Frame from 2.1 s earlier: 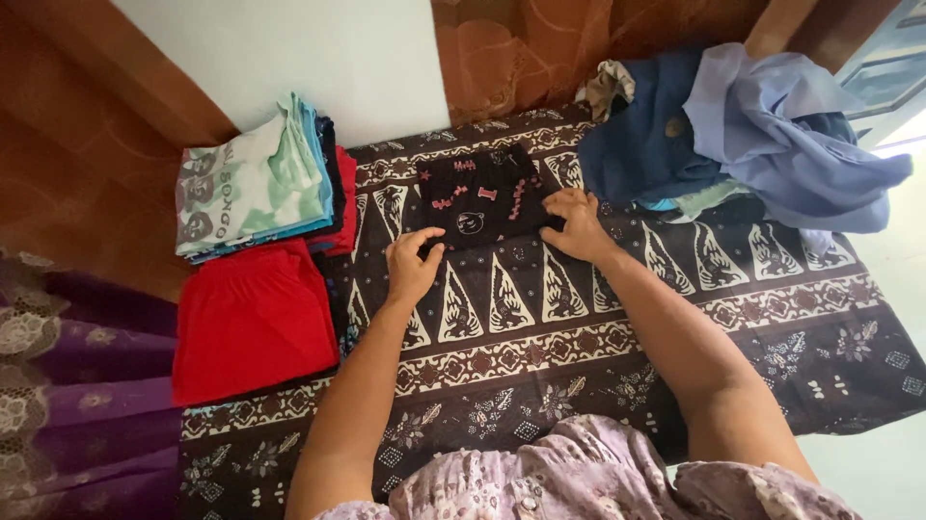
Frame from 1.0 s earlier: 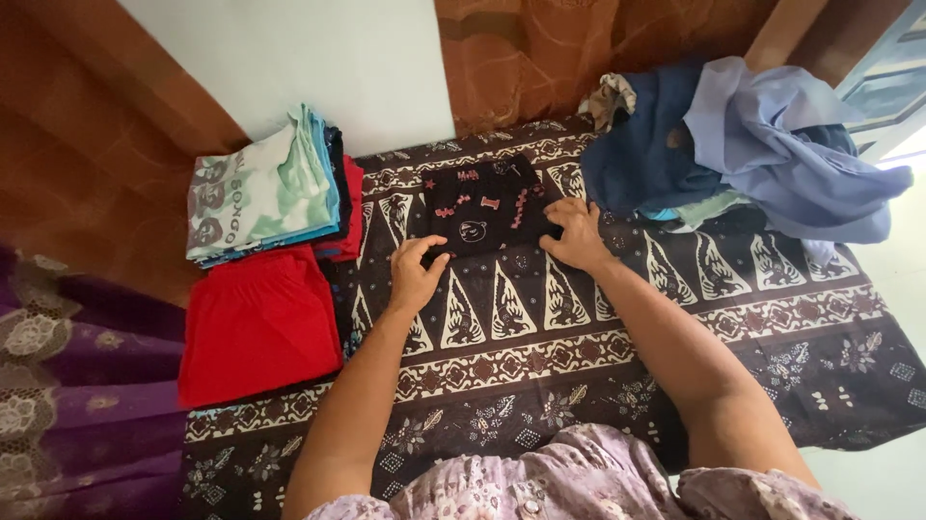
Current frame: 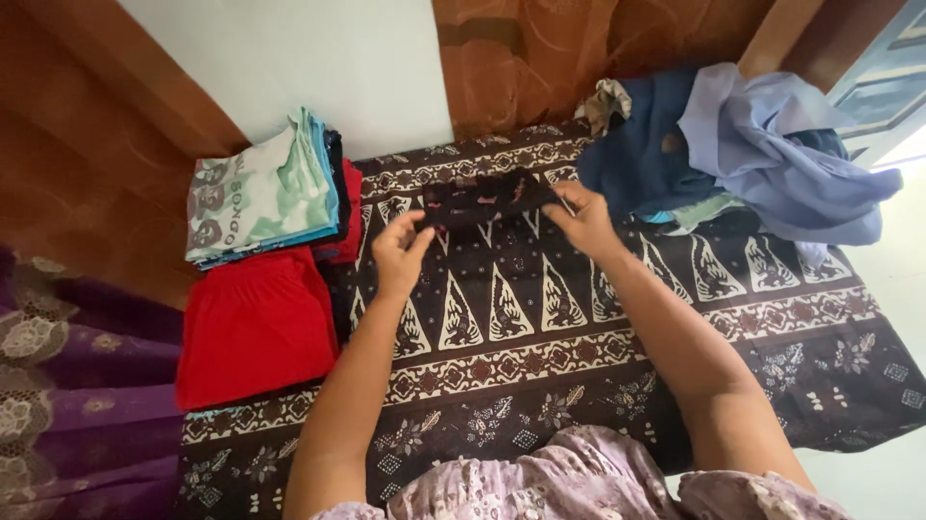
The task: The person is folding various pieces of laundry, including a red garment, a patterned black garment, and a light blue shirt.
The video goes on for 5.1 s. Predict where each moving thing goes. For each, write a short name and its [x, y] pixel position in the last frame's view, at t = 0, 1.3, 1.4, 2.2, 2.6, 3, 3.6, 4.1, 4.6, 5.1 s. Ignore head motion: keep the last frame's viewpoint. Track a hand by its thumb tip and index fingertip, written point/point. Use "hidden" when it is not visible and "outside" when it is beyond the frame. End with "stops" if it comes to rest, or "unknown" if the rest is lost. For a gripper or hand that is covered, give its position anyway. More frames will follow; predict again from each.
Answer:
black garment with pink print: [488, 199] [484, 196] [485, 197] [500, 235] [491, 191] [487, 200] [489, 233] stops
left hand: [432, 231]/[425, 215] [440, 253]/[437, 239] [441, 254]/[438, 237] [418, 173]/[407, 156] [436, 230]/[433, 215] [439, 250]/[436, 242] [447, 276]/[443, 269] [455, 215]/[438, 204] [456, 219]/[442, 198] [434, 217]/[418, 202]
right hand: [546, 210]/[549, 196] [550, 228]/[549, 211] [549, 229]/[549, 205] [573, 164]/[575, 159] [557, 210]/[561, 191] [553, 236]/[557, 219] [566, 267]/[567, 246] [500, 202]/[512, 187] [508, 206]/[509, 187] [523, 196]/[533, 174]

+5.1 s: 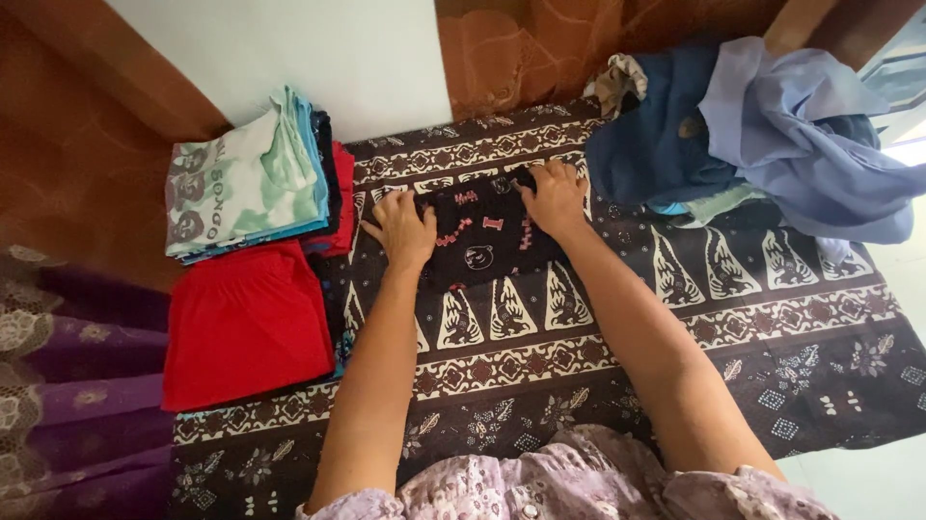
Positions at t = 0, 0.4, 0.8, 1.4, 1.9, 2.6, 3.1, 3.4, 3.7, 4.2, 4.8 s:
left hand: [430, 208]/[413, 192] [431, 205]/[418, 188] [423, 190]/[413, 175] [450, 237]/[434, 241] [452, 262]/[438, 263] [448, 264]/[436, 244] [449, 277]/[438, 236] [447, 273]/[435, 233] [443, 267]/[440, 242] [432, 238]/[424, 223] [432, 184]/[422, 176]
right hand: [523, 186]/[533, 163] [522, 187]/[529, 163] [534, 175]/[544, 157] [544, 231]/[558, 224] [548, 240]/[562, 233] [550, 242]/[555, 227] [554, 260]/[565, 239] [551, 244]/[561, 237] [555, 242]/[554, 216] [551, 206]/[562, 197] [527, 167]/[534, 149]

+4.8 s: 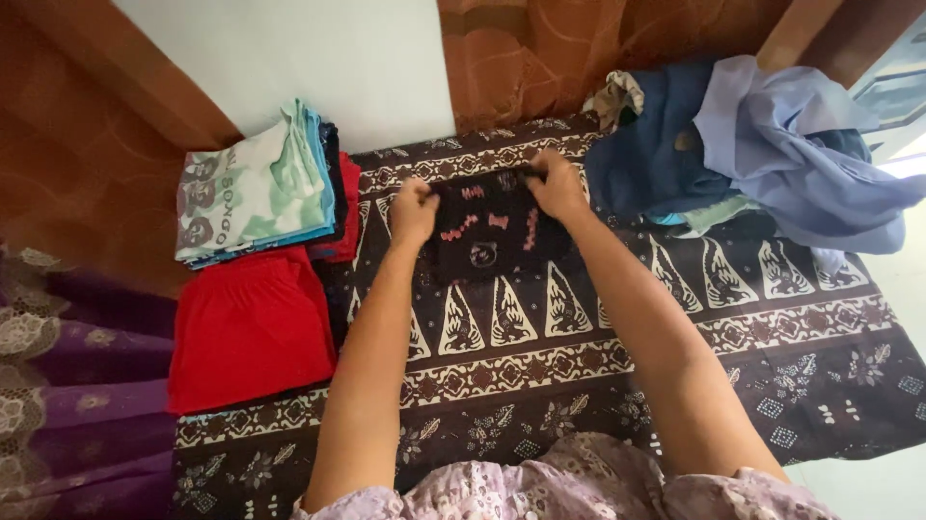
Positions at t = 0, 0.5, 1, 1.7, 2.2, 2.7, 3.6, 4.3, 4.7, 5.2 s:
black garment with pink print: [492, 227] [488, 230] [490, 225] [495, 228] [488, 229] [481, 230] [484, 239] [280, 277] [98, 378] [125, 381]
left hand: [436, 197]/[426, 189] [474, 224]/[456, 188] [454, 241]/[437, 226] [451, 275]/[444, 242] [469, 248]/[453, 216] [457, 245]/[436, 234] [457, 230]/[452, 225] [285, 243]/[281, 219] [126, 334]/[125, 309] [142, 359]/[142, 342]
right hand: [529, 182]/[536, 164] [487, 224]/[497, 182] [538, 233]/[553, 210] [552, 248]/[563, 239] [505, 235]/[516, 191] [534, 221]/[553, 202] [540, 228]/[538, 210] [415, 261]/[411, 195] [284, 323]/[267, 256] [260, 350]/[244, 292]

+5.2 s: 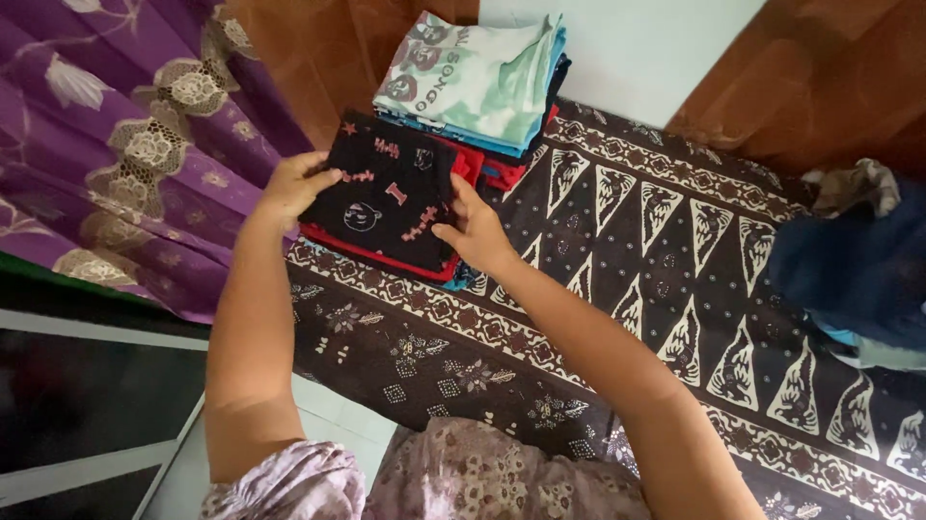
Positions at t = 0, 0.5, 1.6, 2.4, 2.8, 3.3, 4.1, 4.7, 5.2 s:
black garment with pink print: [386, 191] [397, 193] [457, 211] stops
light blue shirt: outside outside outside outside outside outside [682, 222] [680, 221] [690, 227]
left hand: [340, 176]/[344, 162] [351, 174]/[342, 155] [681, 254]/[689, 231] [660, 248]/[667, 232] [656, 245]/[665, 229] [631, 204]/[634, 190] [641, 215]/[640, 185] [650, 229]/[650, 217] [658, 258]/[664, 250]
right hand: [436, 230]/[452, 175] [458, 236]/[474, 185] [802, 307]/[852, 279] outside outside [904, 263]/outside [715, 257]/[753, 241] [695, 261]/[736, 238] [718, 255]/[764, 240]

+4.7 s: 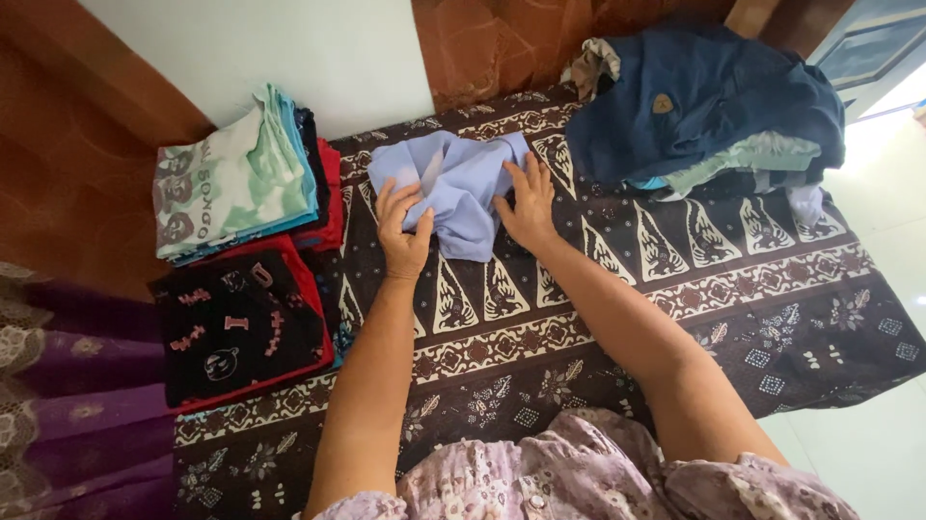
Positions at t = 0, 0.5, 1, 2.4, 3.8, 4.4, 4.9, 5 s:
light blue shirt: [451, 185] [459, 185] [463, 185] [434, 139] [528, 140] [521, 85] [487, 222] [487, 222]
left hand: [429, 211]/[420, 202] [447, 231]/[446, 221] [444, 216]/[445, 216] [381, 81]/[394, 74] [447, 233]/[447, 211] [338, 180]/[347, 165] [435, 328]/[432, 310] [436, 302]/[431, 281]
right hand: [496, 200]/[507, 162] [505, 185]/[525, 150] [487, 199]/[486, 176] [469, 189]/[460, 197] [600, 52]/[600, 50] [660, 91]/[653, 94] [640, 198]/[655, 195] [659, 175]/[676, 135]

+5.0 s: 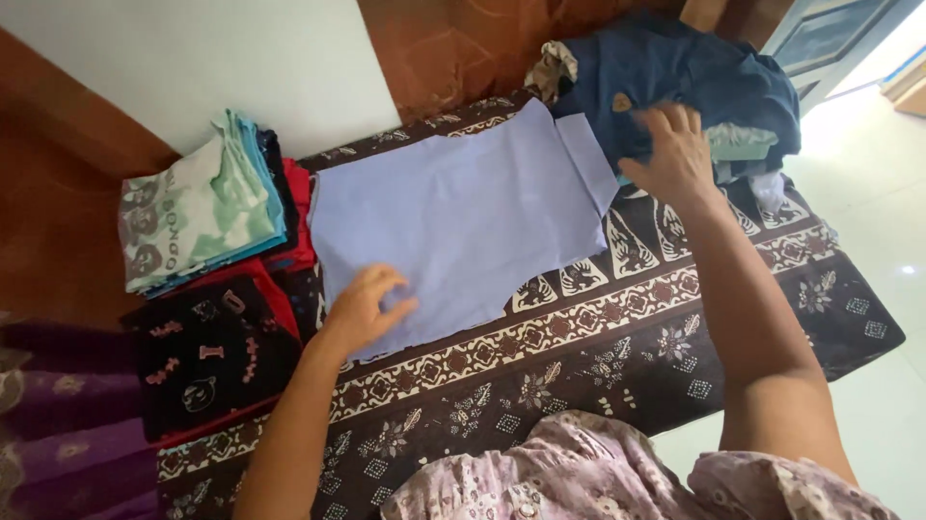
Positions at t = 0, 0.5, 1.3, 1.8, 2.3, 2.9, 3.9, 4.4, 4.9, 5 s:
dark blue garment with brown patch: [674, 84] [674, 84] [739, 139] [746, 152] [771, 170] [754, 153] stops
crumpled white garment: hidden hidden [592, 80] [592, 80] [592, 80] [573, 87] [608, 50] [600, 71] stops
left hand: [411, 306]/[405, 285] [413, 272]/[398, 240] [413, 271]/[398, 240] [413, 272]/[398, 239] [413, 272]/[399, 239] [412, 273]/[397, 240] [412, 274]/[398, 241] [412, 273]/[398, 241] [409, 275]/[394, 243] [407, 282]/[392, 247]
right hand: [619, 170]/[632, 131] [664, 142]/[652, 77] [784, 234]/[765, 193] [622, 181]/[653, 91] [727, 94]/[725, 70] [599, 124]/[570, 94] [588, 93]/[594, 66] [558, 169]/[559, 131] [540, 212]/[544, 177] [539, 224]/[536, 191]

